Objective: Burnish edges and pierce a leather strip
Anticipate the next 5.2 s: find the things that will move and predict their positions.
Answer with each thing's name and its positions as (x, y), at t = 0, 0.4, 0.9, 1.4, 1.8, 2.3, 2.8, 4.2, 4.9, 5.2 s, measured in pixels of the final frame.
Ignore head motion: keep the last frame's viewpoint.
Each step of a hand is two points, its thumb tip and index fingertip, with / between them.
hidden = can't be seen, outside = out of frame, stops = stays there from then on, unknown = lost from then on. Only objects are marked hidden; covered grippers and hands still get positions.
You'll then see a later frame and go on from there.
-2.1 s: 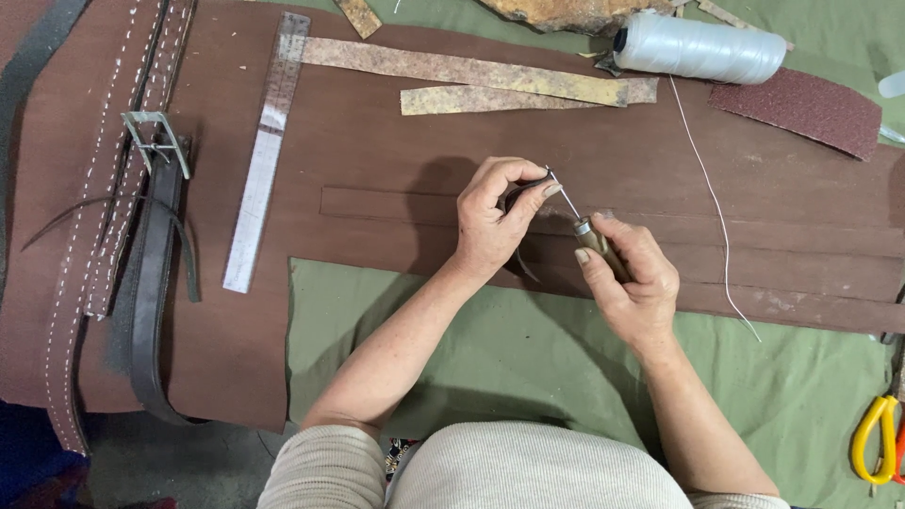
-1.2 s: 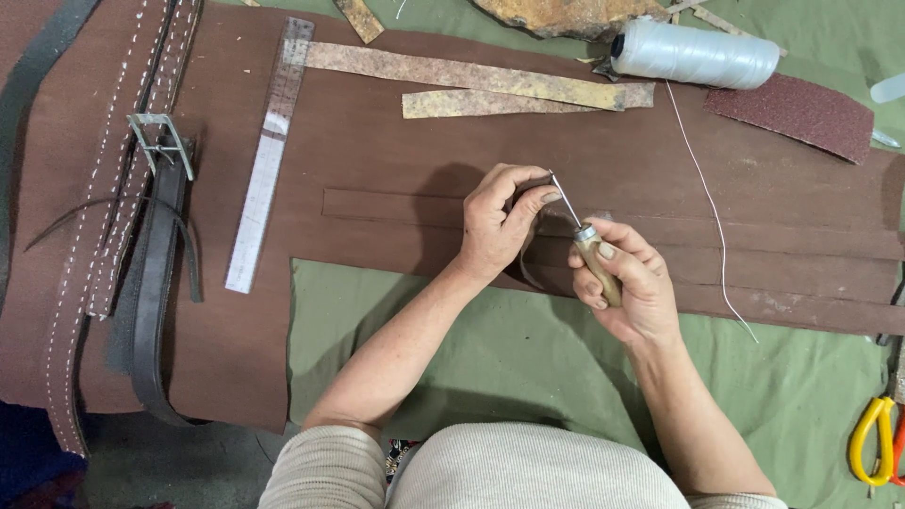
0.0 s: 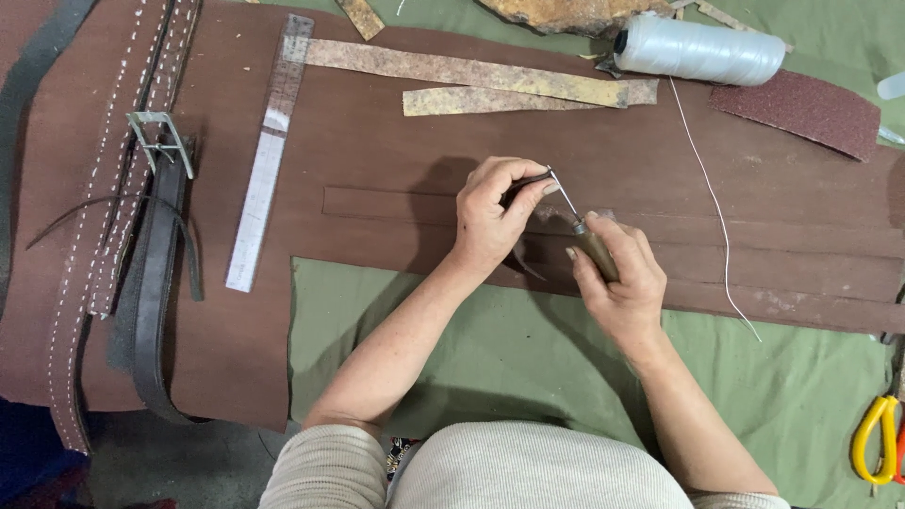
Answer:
awl with wooden handle: (584, 233) (582, 236) (579, 237) (576, 235) (575, 234) (575, 226) (577, 218) (533, 186) (565, 172) (625, 182)
long brown leather strip: (693, 297) (692, 298) (691, 298) (688, 296) (690, 296) (699, 302) (693, 302) (673, 286) (725, 281) (743, 244)
left hand: (552, 181)/(544, 168) (552, 181)/(543, 171) (551, 185)/(549, 180) (541, 180)/(546, 171) (545, 181)/(545, 176) (539, 175)/(536, 165) (533, 169)/(528, 170) (495, 112)/(502, 112) (490, 122)/(493, 116) (544, 153)/(545, 148)
right hand: (577, 250)/(592, 221) (579, 248)/(584, 224) (577, 253)/(586, 226) (566, 250)/(587, 219) (568, 245)/(580, 224) (569, 236)/(576, 215) (582, 228)/(575, 209) (770, 331)/(787, 284) outside (902, 252)/outside

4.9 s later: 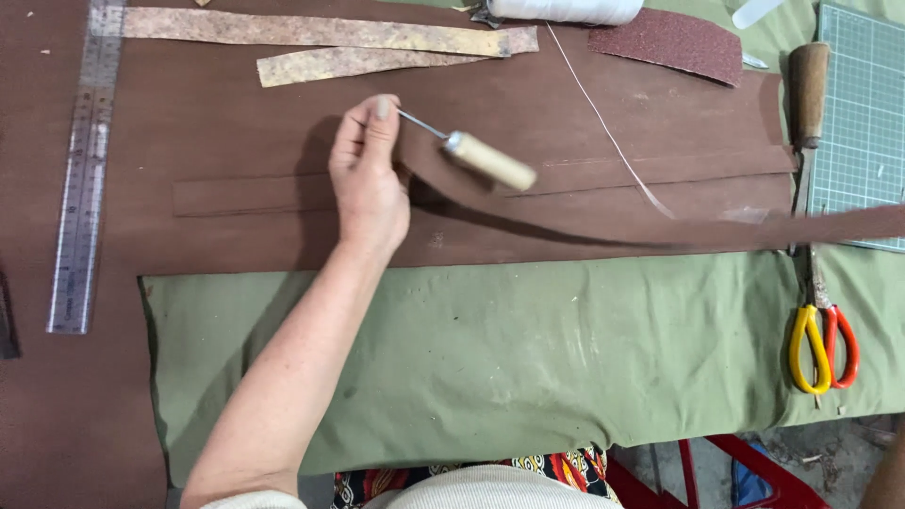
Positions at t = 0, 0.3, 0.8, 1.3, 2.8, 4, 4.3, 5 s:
awl with wooden handle: (470, 150) (527, 151) (538, 190) (543, 202) (545, 215) (548, 223) (549, 232) (547, 224)
long brown leather strip: (636, 233) (640, 189) (642, 175) (647, 169) (655, 180) stops
left hand: (384, 108)/(386, 103) (445, 133)/(446, 129) (493, 147)/(487, 127) (501, 145)/(492, 133) (499, 149)/(504, 146) (507, 169)/(510, 159) (512, 177)/(515, 167) (502, 165)/(505, 163)
right hand: (842, 238)/(837, 219) (769, 180)/(793, 143) (542, 209)/(538, 173) (550, 209)/(539, 185) (543, 231)/(551, 197) (544, 235)/(551, 206) (564, 242)/(544, 214) (538, 243)/(546, 209)

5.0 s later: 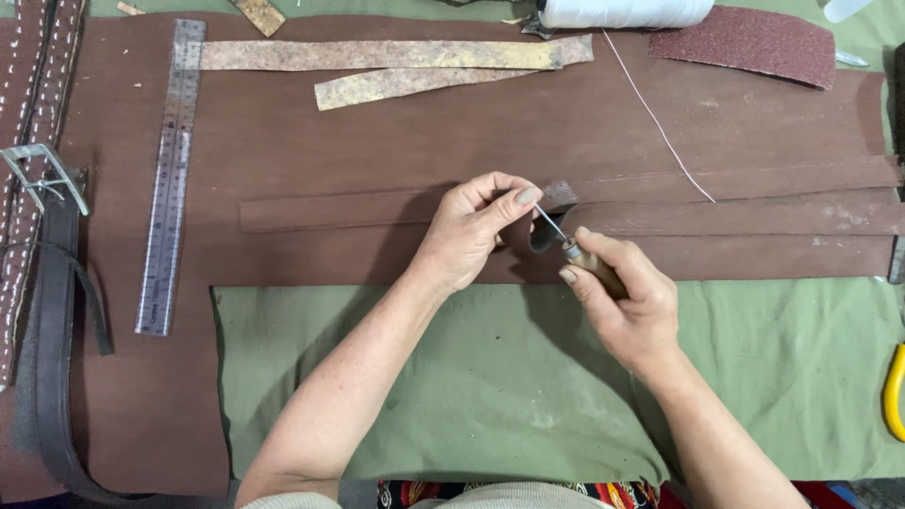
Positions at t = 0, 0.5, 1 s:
left hand: (530, 192)/(535, 189) (518, 179)/(549, 191) (537, 202)/(541, 193)
right hand: (568, 274)/(578, 239) (599, 266)/(580, 238) (588, 263)/(594, 240)

